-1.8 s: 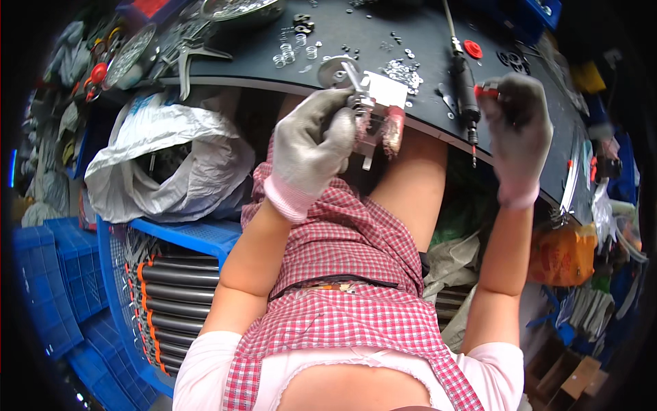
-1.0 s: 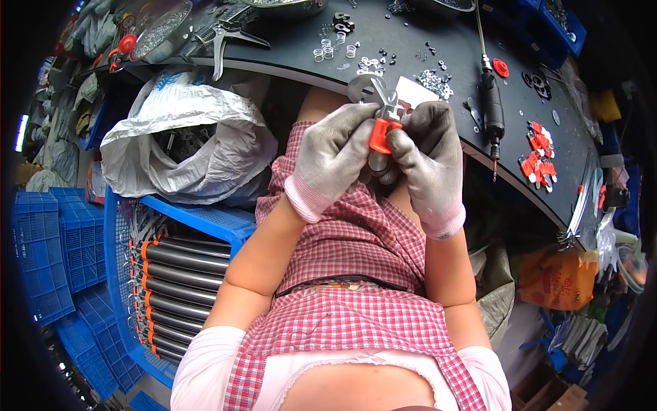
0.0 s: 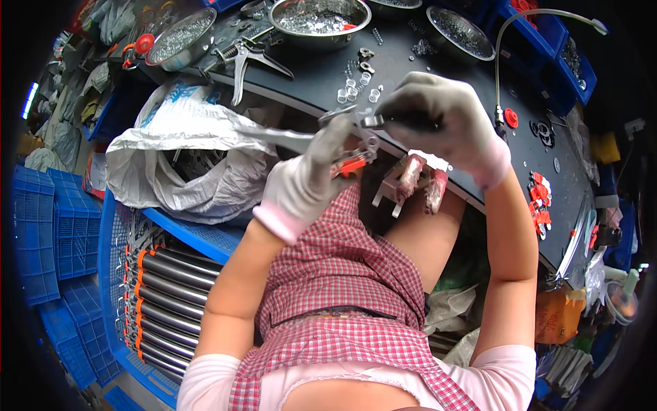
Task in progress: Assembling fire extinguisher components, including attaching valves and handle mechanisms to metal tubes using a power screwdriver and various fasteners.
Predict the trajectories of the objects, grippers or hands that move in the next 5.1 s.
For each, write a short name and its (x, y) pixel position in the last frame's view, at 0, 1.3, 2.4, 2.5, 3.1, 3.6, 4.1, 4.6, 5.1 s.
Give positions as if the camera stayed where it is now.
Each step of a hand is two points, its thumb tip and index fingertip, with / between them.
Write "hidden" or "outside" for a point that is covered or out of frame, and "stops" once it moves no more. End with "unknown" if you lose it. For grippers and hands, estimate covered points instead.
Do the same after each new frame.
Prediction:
metal trigger handle assembly: (334, 141) (405, 173) (427, 144) (430, 146) (419, 170) (540, 169) (604, 296) (439, 209) (429, 218)
red plastic-covered release tab: (351, 165) (385, 200) (424, 156) (425, 158) (416, 194) (504, 144) (517, 167) hidden hidden
long steel rod: hidden (574, 246) (451, 201) (449, 201) (424, 213) (536, 135) (500, 175) hidden hidden
left hand: (360, 172)/(350, 118) (384, 212)/(391, 160) (429, 178)/(416, 126) (429, 181)/(419, 125) (408, 208)/(426, 166) (480, 162)/(527, 125) (556, 187)/(611, 115) (459, 142)/(460, 139) (428, 185)/(431, 171)
right hand: (391, 127)/(387, 113) (572, 247)/(570, 251) (468, 274)/(481, 247) (467, 275)/(480, 247) (429, 246)/(432, 220) (510, 156)/(495, 142) (490, 134)/(466, 122) (513, 259)/(515, 249) (444, 257)/(451, 249)

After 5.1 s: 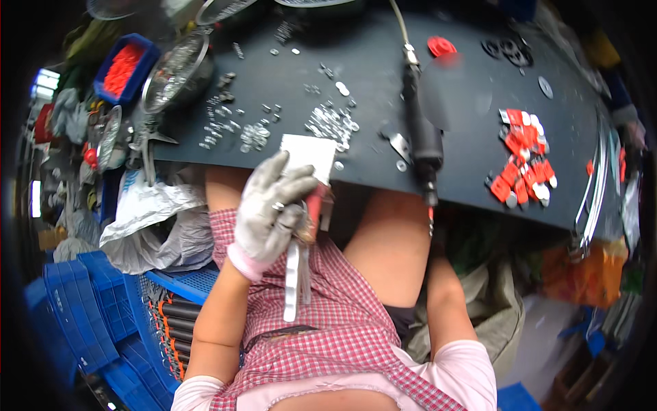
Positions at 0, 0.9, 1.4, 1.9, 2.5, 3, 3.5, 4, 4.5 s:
metal trigger handle assembly: (296, 250) (260, 269) stops
orange plastic ring cap: hidden (524, 255) (454, 58) (375, 46) (359, 94) (465, 72) (424, 216) (389, 231) (331, 227)
black plastic ring: hidden (444, 41) (444, 41) (444, 41) (444, 41) (459, 37) (351, 178) (331, 194) (272, 219)
steel coil spring: hidden hidden hidden (270, 22) (243, 85) (219, 178) (233, 209) hidden hidden
steel coil spring: hidden hidden hidden (281, 15) (254, 43) (232, 69) stops
left hand: (287, 206)/(293, 182) (230, 33)/(233, 32) (234, 48)/(225, 38) (266, 32)/(259, 19) (303, 63)/(316, 23) (230, 189)/(240, 157) (243, 224)/(241, 180) (290, 225)/(291, 200) (300, 255)/(276, 182)
right hand: (426, 214)/(430, 204) (525, 234)/(532, 221) (458, 52)/(454, 43) (338, 18)/(346, 21) (328, 66)/(336, 66) (464, 66)/(458, 52) (379, 158)/(365, 164) (363, 182)/(342, 194) (291, 210)/(301, 206)

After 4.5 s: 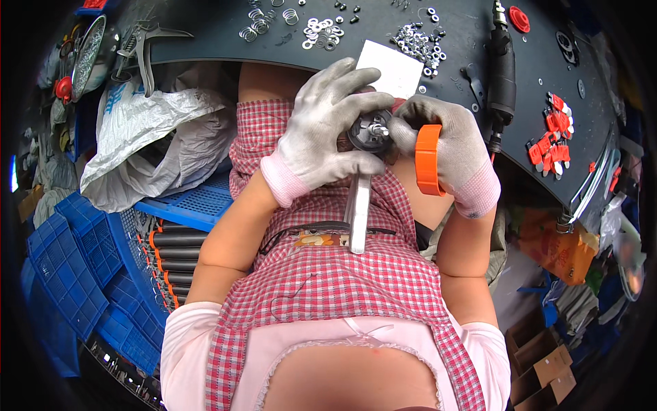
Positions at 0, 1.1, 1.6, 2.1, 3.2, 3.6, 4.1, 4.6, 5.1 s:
orange plastic ring cap: (429, 159) (431, 121) (433, 157) (359, 133) (379, 130) (376, 129) (364, 123) hidden hidden
metal disc with holes: (581, 88) (581, 88) (581, 88) (581, 88) (376, 129) (377, 131) (377, 131) hidden hidden
black pneumatic screwdriver: (501, 80) (501, 80) (501, 80) (501, 80) (501, 80) (499, 66) (562, 155) (616, 260) (595, 249)
small screw: hidden hidden hidden hidden hidden hidden hidden (465, 150) (432, 115)
left hand: (386, 175)/(384, 93) (380, 155)/(377, 102) (378, 157)/(368, 104) (382, 161)/(377, 94) (392, 159)/(383, 91) (399, 171)/(370, 79) (387, 46)/(395, 36) (461, 161)/(442, 125) (409, 94)/(428, 84)
right hand: (395, 127)/(400, 126) (436, 92)/(416, 82) (424, 130)/(404, 115) (397, 115)/(399, 103) (397, 167)/(390, 150) (484, 72)/(513, 71) (568, 186)/(559, 108) unknown

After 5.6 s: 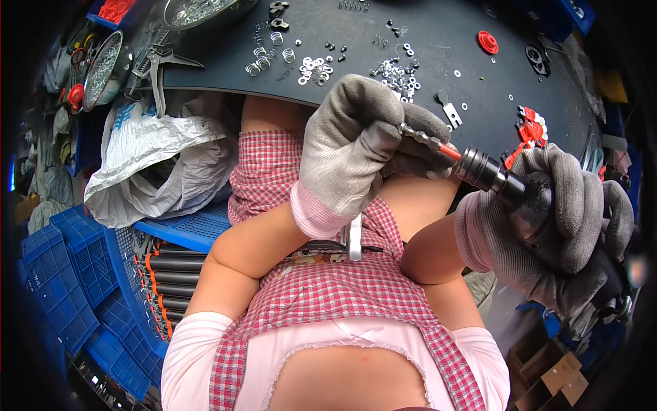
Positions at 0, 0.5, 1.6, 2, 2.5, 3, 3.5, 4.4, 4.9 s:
orange plastic ring cap: hidden (366, 155) (368, 150) (357, 87) stops
metal disc with holes: hidden (365, 154) (363, 148) (357, 87) stops
black pneumatic screwdriver: (554, 221) (540, 190) (523, 180) (539, 213) (538, 207) (541, 215) (540, 208) (532, 204) (528, 202)
small screw: (401, 127) (405, 137) (413, 147) (437, 165) (425, 167) (433, 175) (437, 176) (428, 183) (425, 185)
left hand: (387, 120)/(387, 102) (356, 221)/(373, 173) (371, 196)/(390, 145) (369, 116)/(364, 63) (371, 164)/(364, 150) outside outside outside outside
right hand: (585, 295)/(606, 247) (576, 248)/(586, 193) (571, 214)/(578, 174) (572, 234)/(576, 199) (560, 224)/(564, 183) (557, 222)/(572, 185) (555, 214)/(568, 178) (548, 207)/(556, 172) (545, 206)/(553, 173)

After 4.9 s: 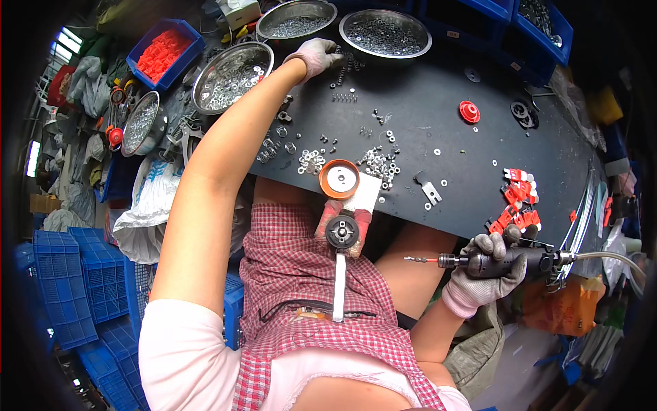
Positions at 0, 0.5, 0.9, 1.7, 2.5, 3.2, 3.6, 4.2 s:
orange plastic ring cap: (340, 179) (340, 179) (340, 179) (340, 179) (340, 179) (351, 176) (353, 179) (342, 228)
metal disc with holes: (341, 179) (341, 179) (341, 179) (341, 179) (341, 179) (352, 175) (354, 178) (345, 231)
black pneumatic screwdriver: (503, 263) (502, 263) (502, 267) (498, 268) (483, 260) (476, 266) (475, 264) (480, 258)
steel coil spring: hidden (335, 58) (335, 59) (324, 179) (344, 226) (343, 233) stops
small screw: (407, 258) (405, 261) (402, 265) (396, 269) (376, 272) (369, 278) (366, 277) (371, 274)
left hand: (339, 60)/(334, 49) (333, 64)/(324, 55) (333, 60)/(332, 55) (306, 159)/(334, 149) (348, 234)/(349, 221) (341, 185)/(361, 147) (341, 185)/(376, 150) (329, 244)/(361, 183)
right hand: (525, 263)/(535, 229) (524, 261)/(528, 226) (524, 265)/(521, 229) (520, 267)/(518, 232) (505, 254)/(504, 217) (503, 262)/(501, 221) (501, 264)/(495, 223) (506, 255)/(505, 213)

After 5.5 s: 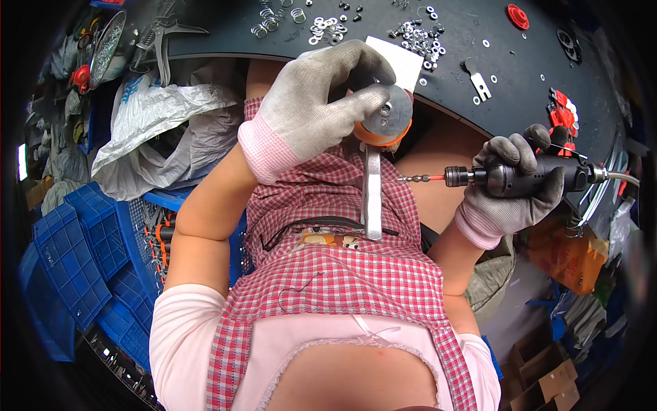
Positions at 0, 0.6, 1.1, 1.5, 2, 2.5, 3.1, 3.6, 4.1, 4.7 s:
metal disc with holes: (387, 110) (365, 99) (391, 98) (389, 113) (379, 119) (378, 120) (382, 120) (384, 120) (387, 113) (382, 111)
black pneumatic screwdriver: hidden (533, 177) (532, 174) (531, 176) (534, 175) (541, 159) (550, 132) (532, 129) (485, 102) (526, 115)
small screw: hidden (403, 178) (402, 176) (402, 177) (405, 177) (412, 171) (420, 150) (397, 126) hidden hidden
left hand: (375, 97)/(381, 80) (367, 156)/(369, 101) (363, 109)/(375, 96) (369, 145)/(388, 128) (385, 179)/(395, 130) (392, 201)/(393, 137) (405, 191)/(394, 139) (372, 163)/(398, 137) (379, 155)/(389, 125) (399, 157)/(383, 120)

